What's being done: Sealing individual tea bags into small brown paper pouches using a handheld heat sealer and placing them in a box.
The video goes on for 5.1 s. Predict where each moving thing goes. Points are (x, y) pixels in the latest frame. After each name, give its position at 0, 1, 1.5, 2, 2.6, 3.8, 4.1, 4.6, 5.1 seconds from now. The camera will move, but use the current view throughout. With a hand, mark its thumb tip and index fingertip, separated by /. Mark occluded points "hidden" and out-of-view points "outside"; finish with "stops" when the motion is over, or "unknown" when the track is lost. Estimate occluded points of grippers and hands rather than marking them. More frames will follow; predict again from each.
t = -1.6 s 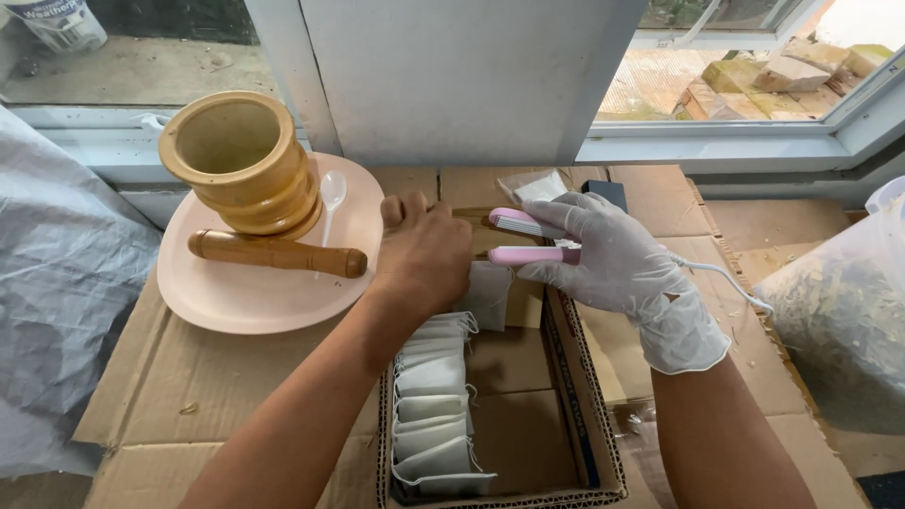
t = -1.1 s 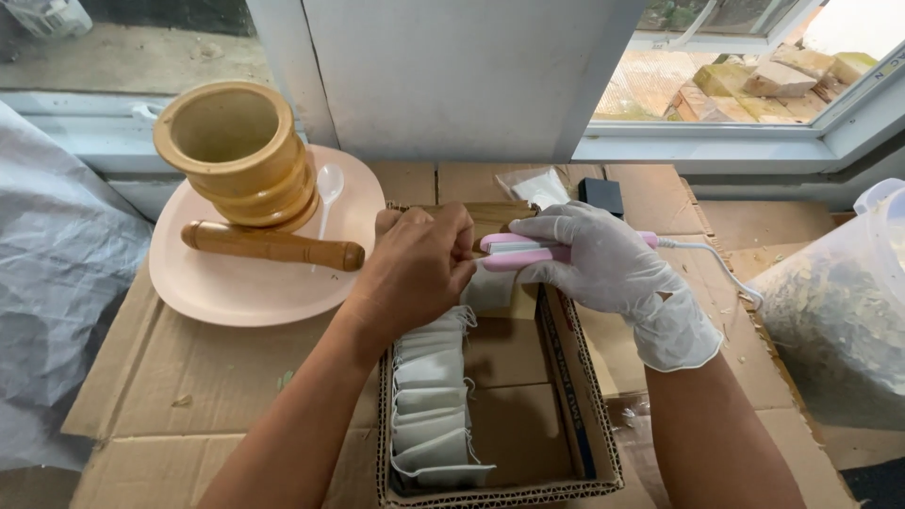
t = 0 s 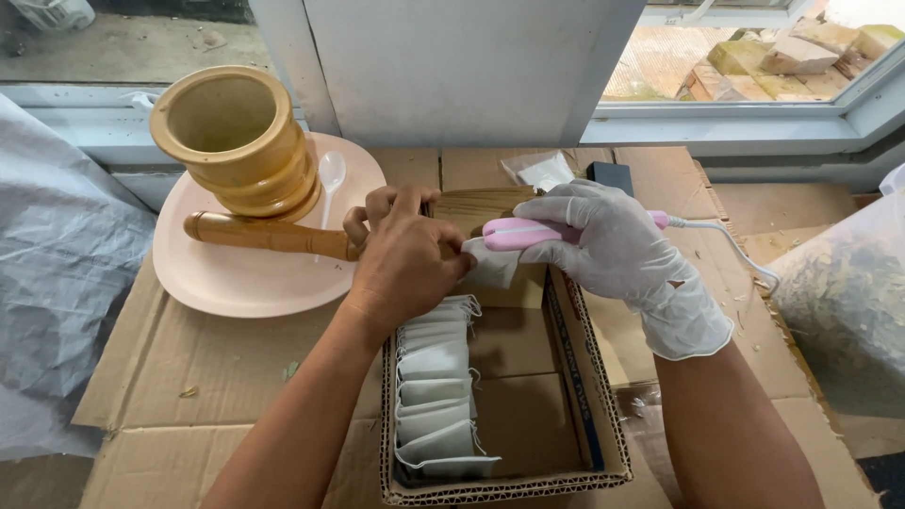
pink handheld heat sealer: (554, 230) (535, 243) (536, 243) (536, 244) (535, 245) (534, 245) (537, 248) (536, 242) (532, 248)
left hand: (475, 258)/(470, 253) (472, 263)/(469, 255) (470, 261)/(469, 252) (470, 261)/(467, 254) (470, 261)/(467, 257) (493, 278)/(480, 233) (498, 275)/(487, 233) (495, 255)/(485, 233) (497, 253)/(491, 247)
right hand: (517, 259)/(519, 213) (493, 279)/(489, 221) (494, 276)/(491, 220) (497, 277)/(494, 221) (488, 279)/(485, 223) (492, 274)/(490, 231) (500, 273)/(497, 231) (510, 264)/(510, 225) (506, 264)/(515, 232)

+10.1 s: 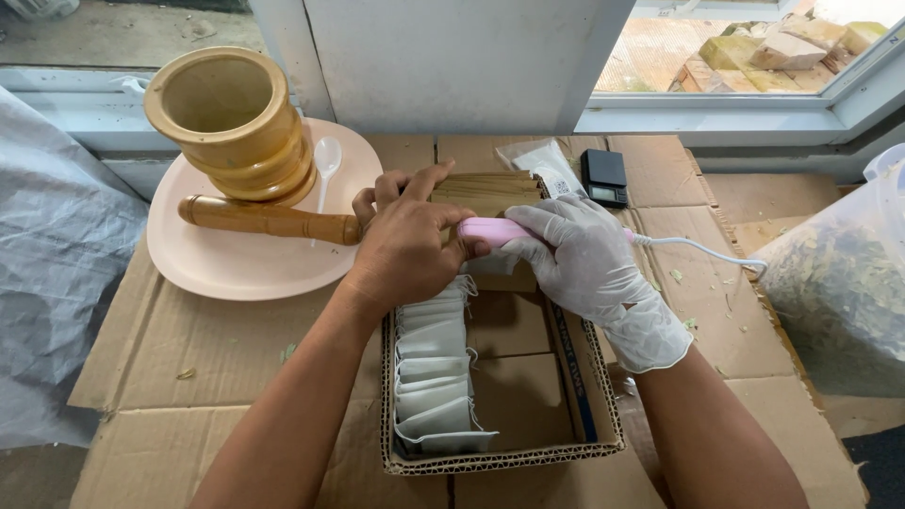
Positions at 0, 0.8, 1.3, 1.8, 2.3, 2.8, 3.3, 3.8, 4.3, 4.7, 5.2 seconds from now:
pink handheld heat sealer: (525, 232) (523, 226) (548, 223) (676, 223) (734, 228) (709, 245) (720, 246) (711, 241) (703, 279) stops
left hand: (489, 243)/(476, 224) (497, 250)/(471, 198) (508, 252)/(485, 174) (598, 279)/(593, 198) (688, 304)/(680, 237) (731, 322)/(680, 243) (723, 321)/(683, 251) (721, 316)/(688, 243) (620, 282)/(610, 226) (609, 313)/(595, 263) (612, 281)/(597, 257)
right hand: (503, 244)/(508, 213) (504, 245)/(510, 196) (517, 247)/(525, 184) (632, 254)/(663, 188) (657, 253)/(692, 226) (655, 259)/(671, 243) (655, 267)/(675, 249) (657, 258)/(676, 225) (626, 247)/(641, 220) (603, 292)/(608, 250) (611, 264)/(616, 247)

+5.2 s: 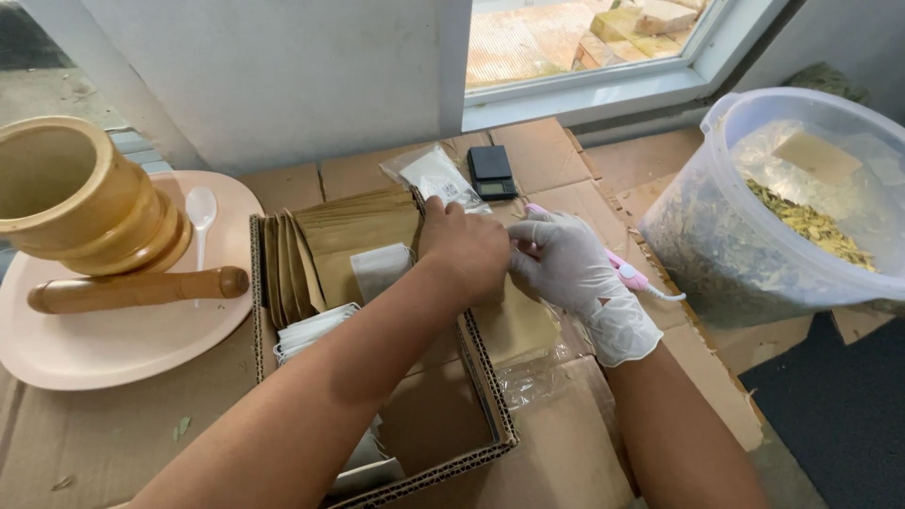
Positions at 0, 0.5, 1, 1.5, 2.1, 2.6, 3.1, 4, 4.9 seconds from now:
brown paper pouch: hidden (507, 282) (486, 226) (366, 189) (343, 213) (368, 220) (355, 234) (334, 227) (349, 245)
left hand: (500, 276)/(485, 255) (502, 258)/(476, 231) (422, 267)/(400, 187) (390, 256)/(287, 148) (356, 245)/(282, 173) (396, 275)/(306, 179) (395, 288)/(306, 184) (314, 226)/(276, 189) (318, 234)/(317, 202)
right hand: (500, 258)/(501, 241) (514, 226)/(518, 223) (512, 162)/(499, 147) (420, 166)/(424, 160) (369, 240)/(367, 212) (408, 220)/(402, 204) (385, 236)/(385, 194) (356, 253)/(368, 188) (376, 239)/(376, 194)

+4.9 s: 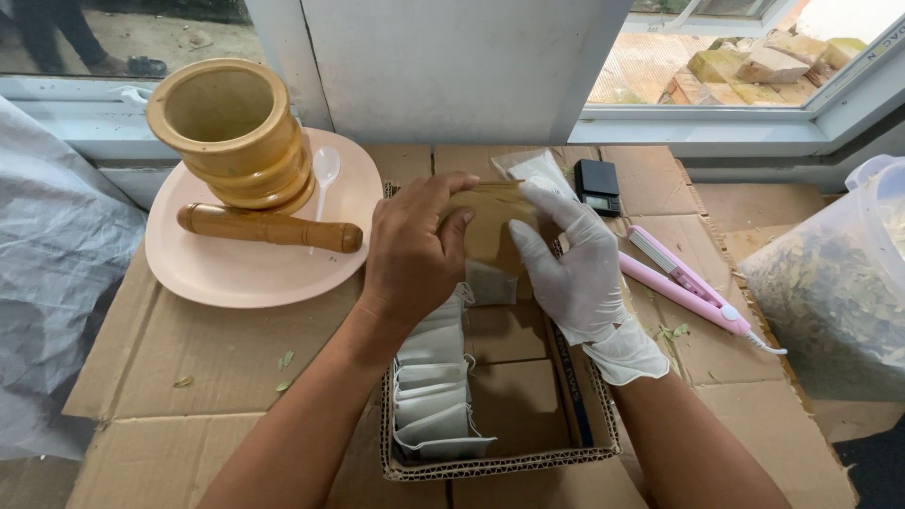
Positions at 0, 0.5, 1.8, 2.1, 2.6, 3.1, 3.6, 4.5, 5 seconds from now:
brown paper pouch: (491, 226) (502, 199) (494, 221) (498, 219) (488, 224) (491, 229) (488, 240) (497, 231) (497, 235)
left hand: (467, 209)/(477, 179) (477, 211)/(452, 152) (518, 264)/(486, 162) (517, 265)/(483, 158) (504, 263)/(475, 162) (488, 265)/(469, 161) (487, 274)/(476, 169) (507, 270)/(501, 182) (518, 273)/(501, 188)
right hand: (514, 226)/(525, 183) (552, 204)/(585, 161) (520, 230)/(520, 201) (530, 220)/(541, 187) (503, 244)/(507, 211) (491, 250)/(500, 198) (484, 260)/(485, 217) (493, 252)/(513, 195) (516, 231)/(527, 184)

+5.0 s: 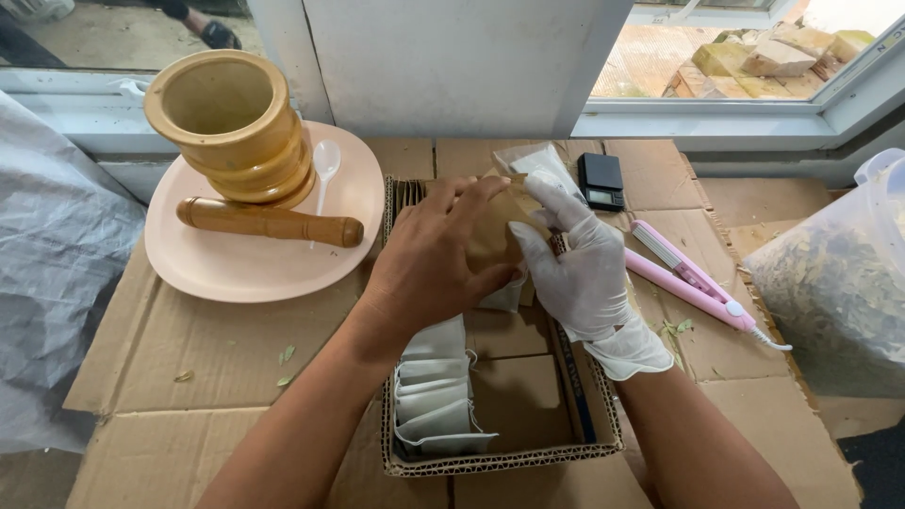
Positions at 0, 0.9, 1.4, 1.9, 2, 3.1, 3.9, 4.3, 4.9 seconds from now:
brown paper pouch: (499, 229) (501, 228) (495, 235) (494, 236) (494, 237) (501, 209) (515, 214) (517, 214) (512, 203)
left hand: (521, 268)/(504, 181) (521, 253)/(507, 195) (515, 257)/(489, 218) (510, 262)/(485, 212) (513, 265)/(490, 216) (468, 251)/(478, 169) (463, 249)/(492, 177) (467, 251)/(492, 169) (467, 240)/(471, 141)
right hand: (519, 225)/(530, 178) (507, 228)/(535, 183) (500, 242)/(510, 214) (493, 245)/(501, 219) (492, 241)/(500, 226) (521, 215)/(529, 205) (516, 225)/(518, 222) (528, 207)/(525, 216) (498, 223)/(503, 204)

